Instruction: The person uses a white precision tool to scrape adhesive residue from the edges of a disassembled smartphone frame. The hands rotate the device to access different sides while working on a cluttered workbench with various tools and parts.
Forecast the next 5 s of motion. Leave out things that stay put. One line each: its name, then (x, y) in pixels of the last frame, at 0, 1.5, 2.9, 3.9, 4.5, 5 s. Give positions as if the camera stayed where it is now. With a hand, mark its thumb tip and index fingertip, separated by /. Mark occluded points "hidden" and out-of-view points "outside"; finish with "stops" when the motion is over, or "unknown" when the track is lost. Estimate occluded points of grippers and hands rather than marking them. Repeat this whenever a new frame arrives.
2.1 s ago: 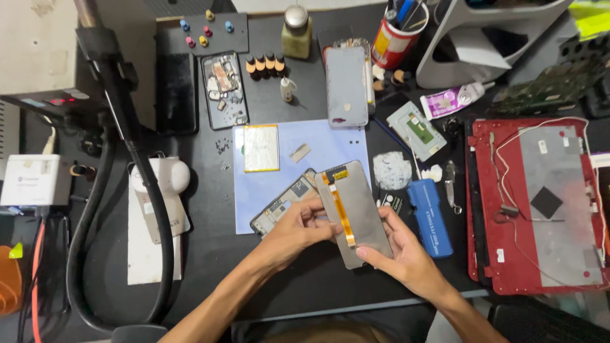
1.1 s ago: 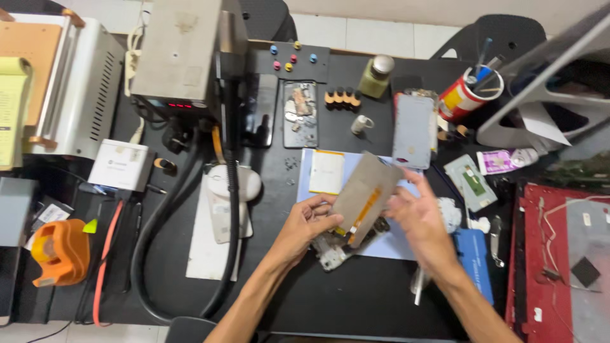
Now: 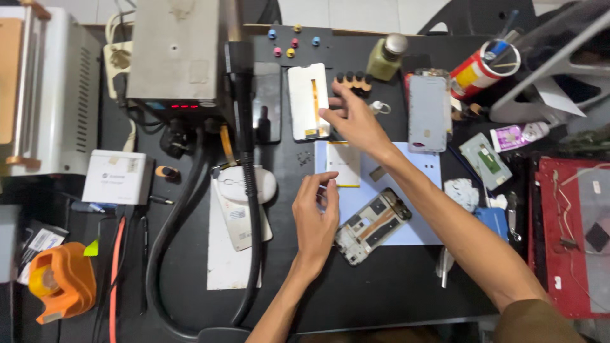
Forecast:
phone display panel with orange flex cable: (309, 101) (287, 94) stops
smartphone frame with black rim: (373, 226) (389, 242) (399, 275) stops
left hand: (333, 182)/(335, 176) (396, 267)/(414, 237) (386, 244)/(405, 238) (387, 241)/(402, 236) (387, 243)/(402, 234) (385, 243)/(399, 232)
right hand: (321, 111)/(331, 84) (417, 237)/(414, 238) (421, 247)/(427, 232) (415, 235)/(424, 232) (415, 235)/(424, 231) (426, 235)/(429, 237)

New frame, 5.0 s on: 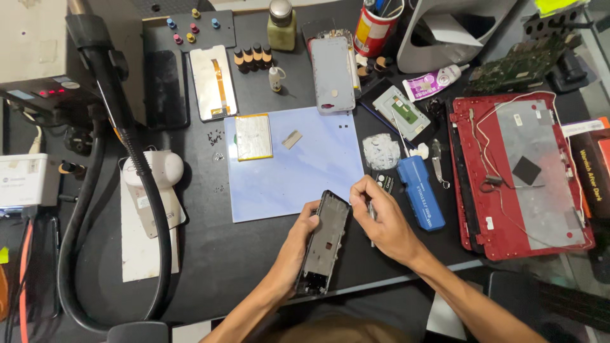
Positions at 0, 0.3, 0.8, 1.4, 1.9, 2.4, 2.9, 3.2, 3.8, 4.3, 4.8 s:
smartphone frame with black rim: (323, 244) (323, 241) (295, 218) (296, 204) (293, 207) (298, 212) (304, 218) (301, 220) (288, 214) stops
white precision knife: (372, 214) (372, 214) (372, 198) (383, 192) (383, 210) (375, 217) (375, 223) (382, 225) (341, 231) (336, 235) (338, 247)
left hand: (314, 216)/(333, 205) (304, 211)/(332, 199) (293, 207)/(293, 181) (271, 195)/(281, 177) (269, 195)/(282, 172) (269, 197)/(283, 175) (270, 199)/(286, 176) (283, 205)/(293, 185) (307, 233)/(285, 182) stops
right hand: (354, 203)/(358, 205) (379, 179)/(388, 190) (372, 236)/(381, 213) (424, 206)/(439, 202) (418, 216)/(429, 205) (396, 212)/(395, 201) (381, 211)/(380, 201) (386, 206)/(384, 195) (345, 228)/(347, 212) (339, 233)/(339, 220) (340, 238)/(343, 228)

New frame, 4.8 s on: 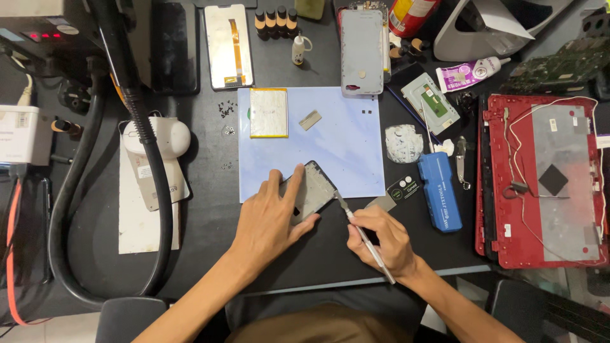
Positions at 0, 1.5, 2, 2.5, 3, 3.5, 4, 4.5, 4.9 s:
white precision knife: (364, 237) (364, 234) (363, 231) (363, 231) (358, 222) (373, 239) (367, 235) (370, 240) (370, 239)
right hand: (350, 226)/(357, 216) (350, 223)/(354, 212) (350, 224)/(354, 212) (350, 222)/(353, 211) (343, 213)/(344, 203) (356, 228)/(361, 217) stops

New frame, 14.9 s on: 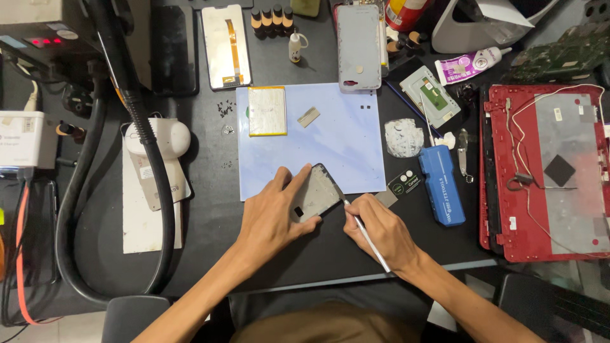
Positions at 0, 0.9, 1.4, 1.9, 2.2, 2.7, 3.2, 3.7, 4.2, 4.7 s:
white precision knife: (361, 229) (372, 229) (371, 237) (365, 236) (367, 239) (366, 238) (361, 237) (365, 235) (365, 238) (362, 232)

